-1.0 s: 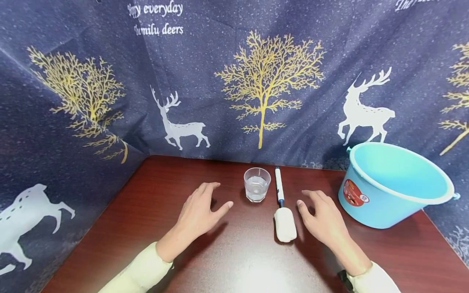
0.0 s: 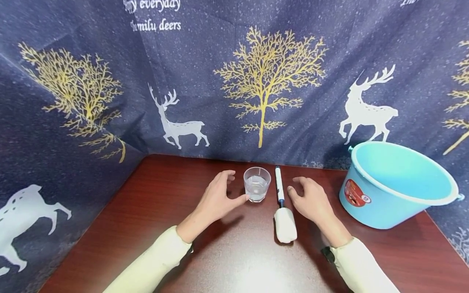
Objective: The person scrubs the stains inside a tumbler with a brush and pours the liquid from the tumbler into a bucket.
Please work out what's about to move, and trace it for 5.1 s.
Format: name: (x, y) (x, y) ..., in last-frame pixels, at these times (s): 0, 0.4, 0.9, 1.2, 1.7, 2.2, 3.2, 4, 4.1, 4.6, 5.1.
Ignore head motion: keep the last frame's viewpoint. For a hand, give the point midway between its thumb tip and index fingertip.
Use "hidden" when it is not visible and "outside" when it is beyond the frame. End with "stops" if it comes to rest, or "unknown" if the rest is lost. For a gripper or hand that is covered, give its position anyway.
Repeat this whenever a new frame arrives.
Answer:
sponge brush with white and blue handle: (281, 203) (281, 203) (281, 203) (281, 201) (282, 202) (283, 201) (285, 189) (284, 175) (284, 172) (284, 160) (281, 150)
left hand: (240, 185) (245, 182) (252, 178) stops
right hand: (292, 184) (288, 181) (285, 180) (283, 182) (280, 194) (281, 194) (283, 180) (286, 164) (287, 163) (290, 151) (288, 142)

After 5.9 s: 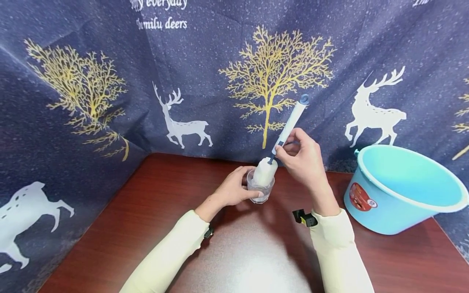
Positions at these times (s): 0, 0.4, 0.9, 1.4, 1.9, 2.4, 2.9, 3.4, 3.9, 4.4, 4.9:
sponge brush with white and blue handle: (276, 151) (272, 154) (268, 155) (267, 156) (266, 156) (264, 157) (262, 157) (265, 156) stops
right hand: (281, 146) (274, 148) (268, 152) (267, 154) (266, 154) (260, 152) (258, 150) (260, 150) (265, 148) stops

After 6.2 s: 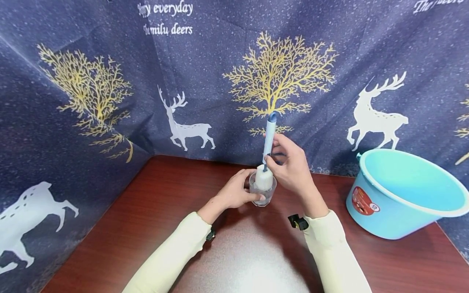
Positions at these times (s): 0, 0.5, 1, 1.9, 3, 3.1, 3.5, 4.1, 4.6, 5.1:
right hand: (264, 146) (266, 145) (271, 147) (274, 150) (271, 147) stops

